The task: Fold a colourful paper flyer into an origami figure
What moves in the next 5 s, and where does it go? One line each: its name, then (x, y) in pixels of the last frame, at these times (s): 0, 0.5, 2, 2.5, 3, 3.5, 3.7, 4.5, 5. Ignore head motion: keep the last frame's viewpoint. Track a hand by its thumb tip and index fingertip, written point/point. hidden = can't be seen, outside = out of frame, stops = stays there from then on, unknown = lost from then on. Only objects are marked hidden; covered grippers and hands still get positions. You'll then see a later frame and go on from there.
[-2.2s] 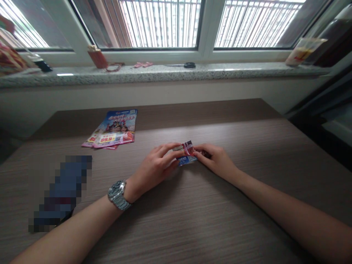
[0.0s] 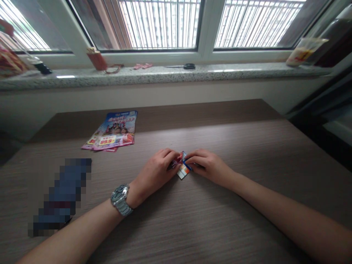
small folded colourful paper flyer: (182, 165) (183, 165) (184, 167) (186, 166) (185, 160) (185, 160) (185, 159) (188, 157) (188, 158)
left hand: (180, 165)/(182, 158) (179, 163)/(182, 151) (182, 168)/(187, 157) (184, 177)/(189, 161) (183, 179)/(192, 163) (183, 179)/(190, 164) (182, 179)/(188, 163) (181, 183)/(189, 163) (182, 184)/(186, 158)
right hand: (189, 167)/(185, 167) (185, 167)/(182, 158) (191, 165)/(183, 163) (192, 164)/(183, 156) (192, 162)/(186, 151) (186, 170)/(180, 150) (186, 170)/(180, 150) (189, 165)/(187, 145) (189, 164)/(187, 146)

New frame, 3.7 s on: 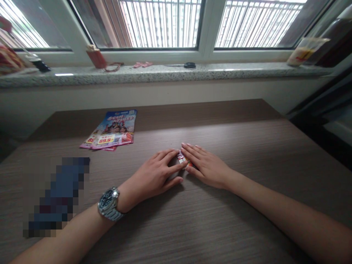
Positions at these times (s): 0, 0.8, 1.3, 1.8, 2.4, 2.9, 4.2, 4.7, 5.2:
small folded colourful paper flyer: (184, 158) (187, 157) (188, 157) (188, 158) (187, 157) (187, 157) (182, 149) (184, 151) (185, 152)
left hand: (181, 179)/(188, 163) (181, 183)/(189, 163) (181, 184)/(186, 157) (180, 181)/(187, 158) (180, 175)/(185, 159) (183, 182)/(192, 166) (182, 176)/(188, 158) (187, 184)/(193, 161) (188, 184)/(194, 165)
right hand: (185, 169)/(179, 150) (189, 164)/(187, 144) (189, 164)/(187, 145) (190, 164)/(187, 145) (193, 159)/(188, 144) (197, 159)/(188, 146) (194, 163)/(185, 157) (193, 159)/(193, 158) (194, 152)/(196, 153)

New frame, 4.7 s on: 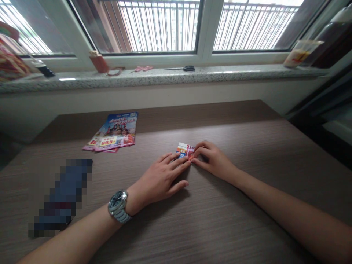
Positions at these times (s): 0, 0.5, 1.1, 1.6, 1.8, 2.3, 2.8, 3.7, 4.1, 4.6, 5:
right hand: (194, 159)/(194, 159) (195, 153)/(197, 154) (193, 158)/(195, 158) (198, 148)/(201, 149) (195, 154)/(197, 153) (197, 149)/(199, 150) (197, 150)/(199, 151) (193, 158)/(194, 158) (191, 153)/(193, 154) (190, 144)/(191, 145) (190, 146)/(186, 146)

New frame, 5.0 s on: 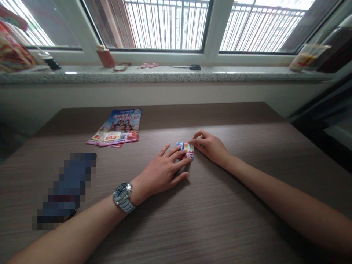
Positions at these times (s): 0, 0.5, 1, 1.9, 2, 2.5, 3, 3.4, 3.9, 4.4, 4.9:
left hand: (188, 175)/(193, 160) (186, 168)/(189, 152) (186, 170)/(189, 156) (188, 170)/(191, 153) (188, 170)/(191, 153) (188, 170)/(191, 153) (187, 170)/(192, 154) (186, 170)/(192, 154) (184, 166)/(189, 150) (184, 166)/(187, 151) (180, 163)/(188, 153)
right hand: (193, 145)/(189, 144) (198, 152)/(194, 153) (197, 147)/(195, 147) (193, 149)/(195, 149) (193, 151)/(196, 151) (194, 159)/(196, 158) (196, 153)/(195, 153) (195, 157)/(191, 153) (196, 159)/(191, 154) (196, 161)/(188, 152) (198, 164)/(191, 160)

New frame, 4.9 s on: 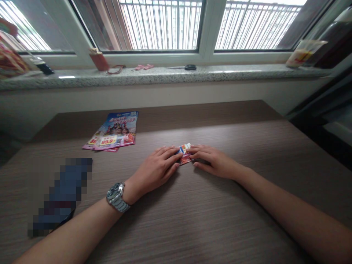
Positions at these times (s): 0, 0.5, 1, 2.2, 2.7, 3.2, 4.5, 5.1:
small folded colourful paper flyer: (184, 154) (183, 157) (182, 158) (184, 160) stops
left hand: (178, 165)/(185, 155) (178, 166)/(183, 161) (180, 167)/(185, 162) (179, 166)/(182, 163) (176, 162)/(176, 161) (175, 158)/(180, 153) (176, 159)/(181, 154) (179, 157)/(180, 153)
right hand: (195, 165)/(188, 162) (194, 168)/(184, 164) (193, 170)/(183, 165) (191, 166)/(186, 165) (190, 159)/(188, 159) (189, 155)/(186, 153) (186, 157)/(185, 151) (189, 158)/(189, 150)

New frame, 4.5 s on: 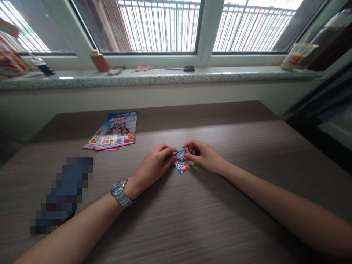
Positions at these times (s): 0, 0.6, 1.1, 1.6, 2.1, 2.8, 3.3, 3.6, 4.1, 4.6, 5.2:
small folded colourful paper flyer: (184, 161) (184, 161) (183, 163) (182, 163) (183, 163) (183, 162) (182, 164) (182, 164) (184, 163) (183, 169) (182, 164)
left hand: (176, 158)/(180, 153) (178, 155)/(179, 152) (179, 158)/(180, 153) (178, 157)/(177, 155) (178, 157)/(178, 154) (175, 154)/(175, 155) (178, 157)/(178, 156) (179, 157)/(179, 155) (176, 153)/(177, 158) (181, 160)/(179, 163) (180, 157)/(177, 161)
right hand: (185, 156)/(184, 150) (188, 156)/(188, 149) (186, 155)/(187, 155) (187, 154)/(187, 156) (187, 155)/(187, 156) (188, 154)/(187, 156) (187, 156)/(186, 157) (187, 156)/(187, 156) (188, 154)/(188, 156) (185, 158)/(185, 160) (182, 163)/(182, 158)

